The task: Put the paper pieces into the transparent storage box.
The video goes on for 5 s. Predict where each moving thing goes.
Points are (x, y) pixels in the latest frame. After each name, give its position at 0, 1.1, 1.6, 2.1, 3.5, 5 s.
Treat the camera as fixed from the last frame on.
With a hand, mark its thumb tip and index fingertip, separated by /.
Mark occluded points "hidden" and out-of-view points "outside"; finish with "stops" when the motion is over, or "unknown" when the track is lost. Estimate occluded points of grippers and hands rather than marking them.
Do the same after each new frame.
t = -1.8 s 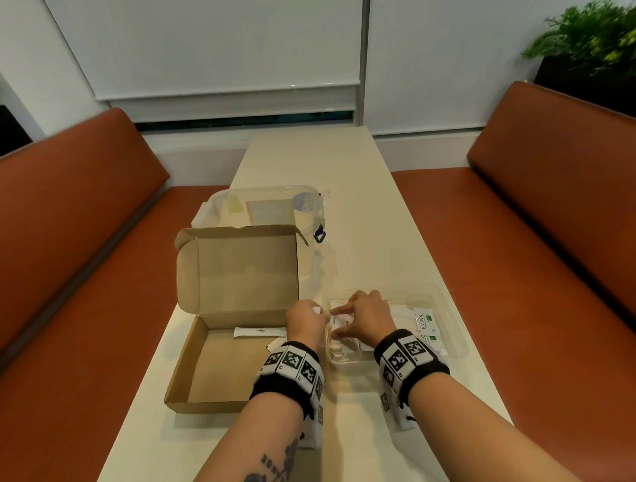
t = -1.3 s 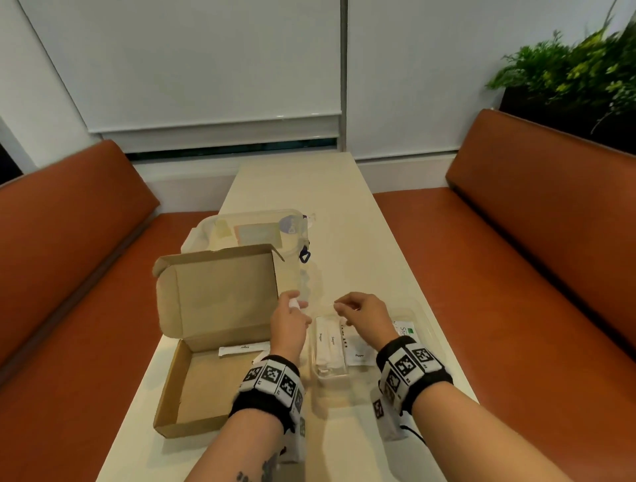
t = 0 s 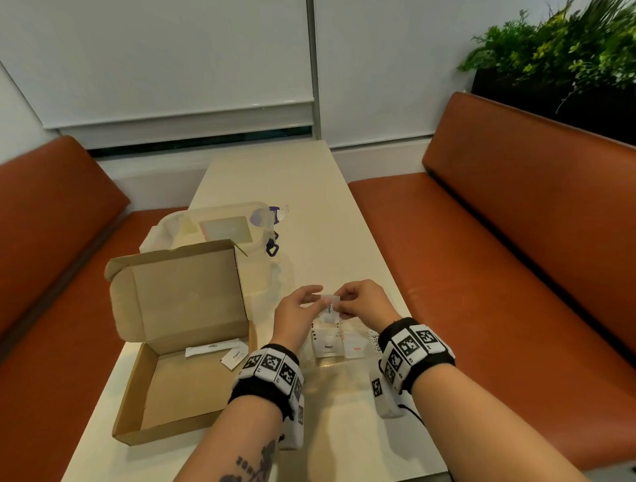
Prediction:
long white paper sachet: (213, 347) (213, 347) (213, 347) (191, 350) hidden (286, 312)
small white paper packet: (330, 307) (319, 334) (314, 345) (314, 345) hidden hidden
small white paper packet: (235, 357) (235, 357) (235, 357) (234, 351) (298, 311) (321, 342)
left hand: (330, 296)/(324, 291) (271, 328)/(281, 312) (270, 304)/(273, 299) (239, 362)/(230, 342) (301, 305)/(296, 302) (287, 322)/(298, 316)
right hand: (333, 306)/(333, 302) (325, 349)/(331, 343) (300, 326)/(310, 322) (243, 358)/(238, 362) (304, 295)/(300, 291) (341, 343)/(335, 345)

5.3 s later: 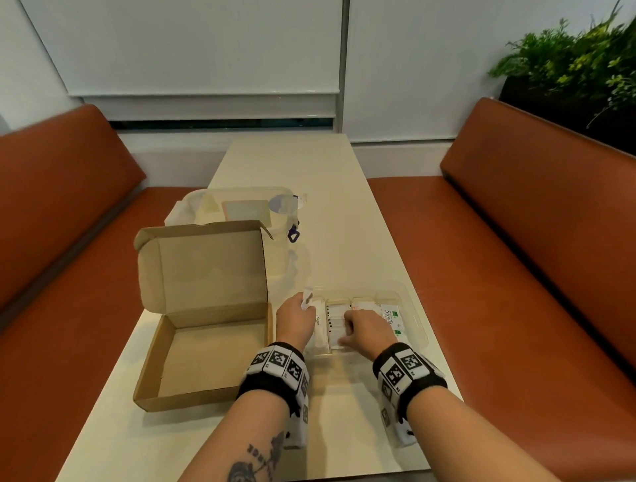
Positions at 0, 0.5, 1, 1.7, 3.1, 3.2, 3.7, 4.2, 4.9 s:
long white paper sachet: (306, 297) (311, 296) (321, 290) (315, 322) stops
left hand: (307, 307)/(313, 307) (301, 274)/(320, 274) (313, 283)/(306, 277) (290, 304)/(290, 294) stops
right hand: (347, 335)/(350, 334) (313, 297)/(315, 306) (333, 290)/(333, 286) (326, 320)/(333, 320) (364, 306)/(364, 290) (365, 327)/(368, 295) (366, 339)/(360, 297) (359, 321)/(357, 316) (371, 339)/(363, 329)

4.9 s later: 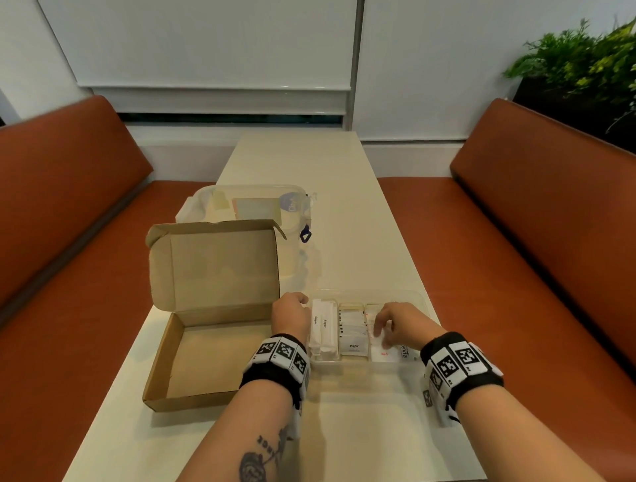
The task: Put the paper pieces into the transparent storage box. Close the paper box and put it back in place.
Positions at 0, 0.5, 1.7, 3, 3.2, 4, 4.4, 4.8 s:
brown cardboard box: (216, 314) (216, 314) (216, 314) (216, 314) (216, 314) (218, 316) (208, 324) (205, 328)
left hand: (300, 307)/(301, 297) (300, 306)/(301, 297) (298, 307)/(301, 297) (304, 305)/(304, 295) (306, 284)/(306, 292) (108, 249)/(140, 264) (57, 262)/(141, 275) (59, 257)/(133, 265)
right hand: (384, 344)/(376, 334) (378, 349)/(374, 321) (350, 338)/(342, 323) (432, 310)/(421, 284) (388, 278)/(386, 268) (275, 235)/(275, 248) (265, 229)/(269, 253) (267, 231)/(258, 244)

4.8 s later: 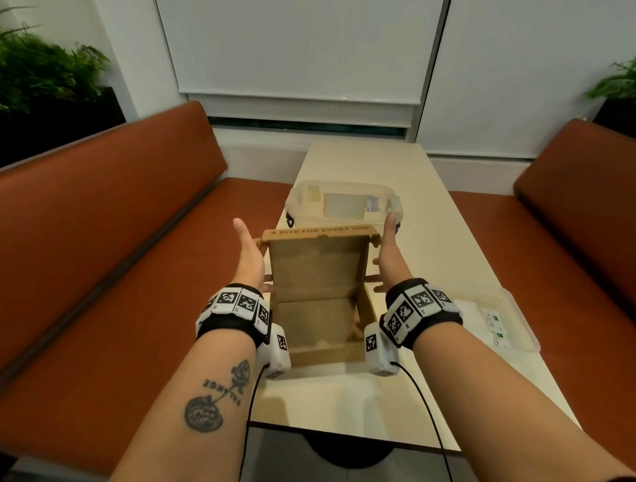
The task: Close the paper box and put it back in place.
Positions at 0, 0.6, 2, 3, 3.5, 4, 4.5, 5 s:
brown cardboard box: (318, 295) (312, 299) (305, 217) (344, 193) (343, 193) (342, 206) (344, 215) (349, 214)
left hand: (234, 218)/(268, 235) (264, 296)/(268, 290) (250, 233)/(251, 237) (312, 190)/(306, 181) (308, 189)/(305, 182) (310, 199)/(307, 206) (316, 210)/(310, 223) (328, 197)/(316, 212)
right hand: (394, 214)/(370, 228) (351, 292)/(359, 285) (346, 226)/(360, 216) (374, 194)/(377, 184) (375, 187)/(374, 183) (374, 202)/(372, 210) (375, 216)/(373, 224) (381, 204)/(383, 205)

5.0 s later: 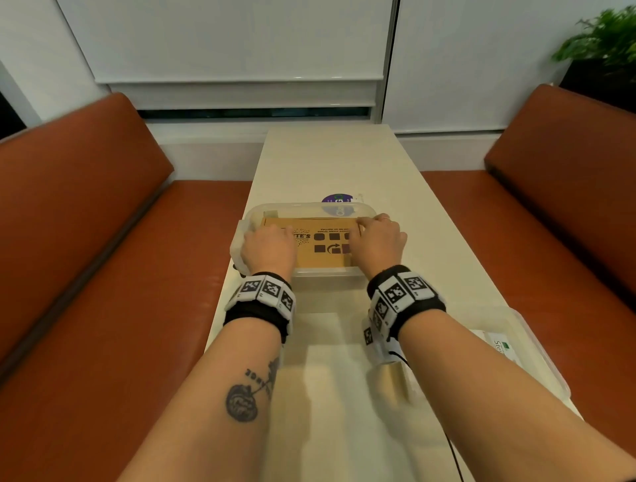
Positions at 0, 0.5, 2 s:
shallow transparent compartment tray: (502, 351) (502, 351) (391, 374)
left hand: (288, 221)/(276, 240) (393, 271)/(382, 261) (301, 340)/(304, 344)
right hand: (358, 223)/(360, 220) (482, 286)/(476, 283) (451, 344)/(441, 313)

